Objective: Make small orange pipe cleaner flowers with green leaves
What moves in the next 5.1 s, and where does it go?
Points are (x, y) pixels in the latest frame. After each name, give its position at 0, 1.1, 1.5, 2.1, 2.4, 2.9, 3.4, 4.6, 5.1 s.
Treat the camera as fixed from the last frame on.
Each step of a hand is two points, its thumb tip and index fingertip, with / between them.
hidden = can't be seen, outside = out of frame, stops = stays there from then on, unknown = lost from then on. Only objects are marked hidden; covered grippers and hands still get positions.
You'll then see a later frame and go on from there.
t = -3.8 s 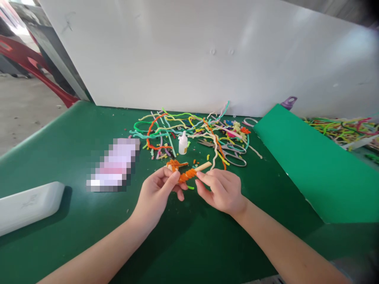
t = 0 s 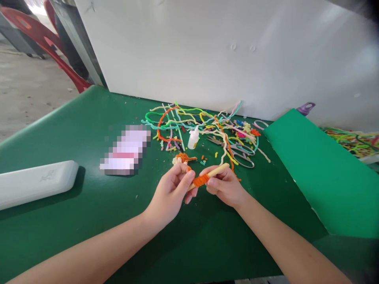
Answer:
wooden stick: (208, 176) (201, 193) (201, 198) (202, 218) (201, 219) (206, 191) (204, 200) (200, 196) (197, 205)
coiled orange pipe cleaner: (200, 181) (197, 189) (197, 193) (195, 208) (195, 207) (202, 183) (200, 191) (197, 186) (198, 193)
left hand: (195, 171)/(191, 180) (201, 180)/(193, 187) (202, 184)/(190, 189) (205, 197)/(185, 204) (204, 196)/(189, 203) (197, 169)/(205, 186) (201, 178)/(202, 184) (201, 172)/(199, 181) (203, 177)/(202, 187)
right hand: (207, 182)/(200, 176) (198, 189)/(201, 184) (204, 190)/(200, 179) (211, 203)/(207, 195) (209, 203)/(207, 197) (217, 188)/(214, 183) (212, 193)/(211, 187) (205, 188)/(206, 188) (208, 193)/(208, 198)

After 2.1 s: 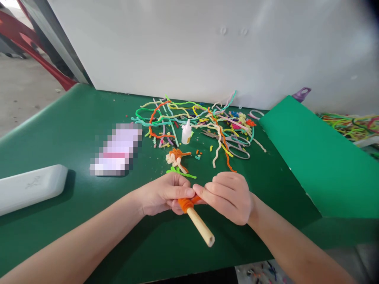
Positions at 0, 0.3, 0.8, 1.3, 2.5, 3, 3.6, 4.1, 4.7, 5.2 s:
wooden stick: (192, 214) (192, 215) (197, 185) (195, 195) (193, 191) (189, 201) (191, 197) (193, 190) (191, 179) (196, 168)
coiled orange pipe cleaner: (186, 204) (185, 203) (193, 179) (191, 187) (189, 181) (189, 189) (190, 184) (190, 179) (191, 179) (196, 168)
left hand: (196, 192)/(177, 200) (195, 192)/(180, 199) (188, 164)/(197, 181) (191, 174)/(193, 179) (192, 167)/(191, 176) (194, 172)/(193, 182) (195, 178)/(193, 178) (195, 186)/(192, 172) (190, 184)/(193, 178) (184, 180)/(195, 177)
right hand: (202, 197)/(197, 190) (200, 198)/(198, 192) (208, 182)/(205, 178) (203, 187)/(202, 182) (197, 183)/(199, 183) (199, 188)/(201, 192) (199, 186)/(195, 189) (202, 185)/(199, 187) (199, 180)/(201, 191) (204, 171)/(201, 177)

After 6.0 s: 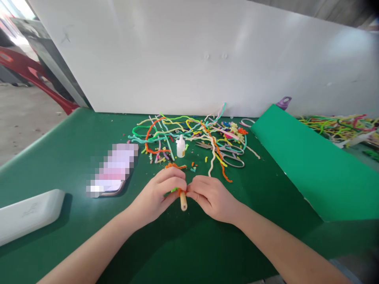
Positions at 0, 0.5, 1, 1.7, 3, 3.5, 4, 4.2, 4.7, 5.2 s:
wooden stick: (183, 198) (182, 187) (188, 177) (195, 182) (166, 159) stops
coiled orange pipe cleaner: (182, 192) (184, 182) (187, 178) (193, 182) (187, 185) (182, 176) (186, 181) (187, 181) (185, 182) (184, 180)
left hand: (180, 189)/(185, 193) (173, 180)/(179, 176) (182, 185)/(182, 185) (183, 187)/(183, 185) (187, 191)/(189, 177) (178, 177)/(178, 178) (183, 188)/(187, 176) (184, 187)/(190, 178) (183, 185)/(184, 177) (184, 184)/(182, 175)
right hand: (189, 193)/(188, 200) (190, 186)/(190, 193) (191, 180)/(190, 190) (187, 188)/(185, 182) (191, 190)/(189, 183) (196, 172)/(197, 170) (199, 167)/(196, 168) (199, 167)/(195, 163) (197, 174)/(192, 170) (196, 179)/(187, 177)

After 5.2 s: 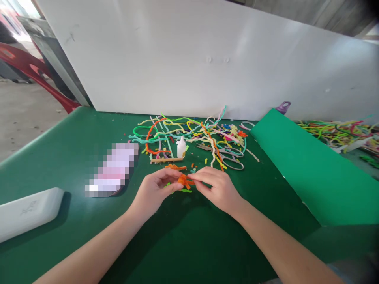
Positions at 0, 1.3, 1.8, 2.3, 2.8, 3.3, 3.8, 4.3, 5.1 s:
coiled orange pipe cleaner: (184, 181) (184, 188) (184, 188) (182, 188) (185, 185) (183, 185) (186, 182) (185, 181) (187, 185)
left hand: (184, 185)/(182, 176) (182, 185)/(182, 185) (182, 185)/(182, 184) (180, 184)/(177, 185) (185, 192)/(190, 182) (186, 191)/(181, 186) (186, 186)/(183, 184) (180, 183)/(179, 182) (186, 189)/(183, 189)
right hand: (196, 180)/(187, 178) (190, 185)/(186, 182) (188, 188)/(184, 182) (185, 192)/(185, 186) (190, 183)/(189, 179) (193, 179)/(190, 177) (197, 172)/(195, 170) (197, 177)/(184, 181) (190, 183)/(189, 186)

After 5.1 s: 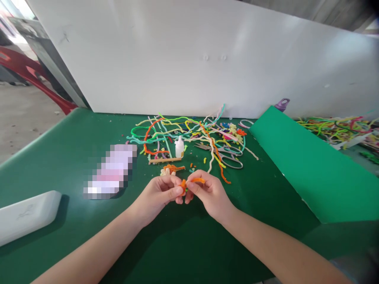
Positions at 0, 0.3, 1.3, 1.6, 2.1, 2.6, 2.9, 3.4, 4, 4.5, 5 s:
coiled orange pipe cleaner: (185, 185) (186, 184) (182, 188) (181, 187) (182, 188) (184, 188) (183, 187) (182, 188) (182, 185) (180, 194) (181, 184)
left hand: (184, 189)/(181, 189) (180, 189)/(180, 187) (178, 190)/(177, 194) (176, 190)/(177, 195) (178, 196)/(180, 198) (177, 197)/(184, 193) (176, 193)/(182, 189) (181, 186)/(180, 187) (181, 189)/(184, 185) (184, 184)/(176, 199) (181, 186)/(182, 190)
right hand: (188, 183)/(187, 186) (191, 186)/(184, 184) (191, 194)/(183, 193) (185, 195)/(188, 199) (182, 195)/(182, 189) (185, 192)/(186, 193) (185, 190)/(186, 191) (189, 193)/(186, 194) (187, 185)/(190, 188) (190, 196)/(183, 199) (186, 184)/(188, 188)

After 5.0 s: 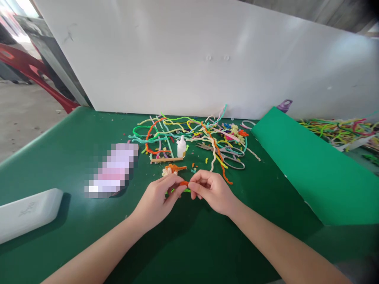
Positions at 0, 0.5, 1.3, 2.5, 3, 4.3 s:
coiled orange pipe cleaner: (184, 184) (185, 183) (182, 193) (184, 186) (186, 184) (185, 179)
left hand: (184, 186)/(185, 190) (187, 191)/(187, 183) (183, 184)/(181, 198) (184, 190)/(187, 188) (185, 182)/(186, 188) (184, 182)/(183, 176)
right hand: (189, 185)/(190, 189) (193, 185)/(192, 189) (191, 195)/(188, 197) (190, 184)/(192, 190) (193, 186)/(190, 179) (193, 183)/(191, 179)

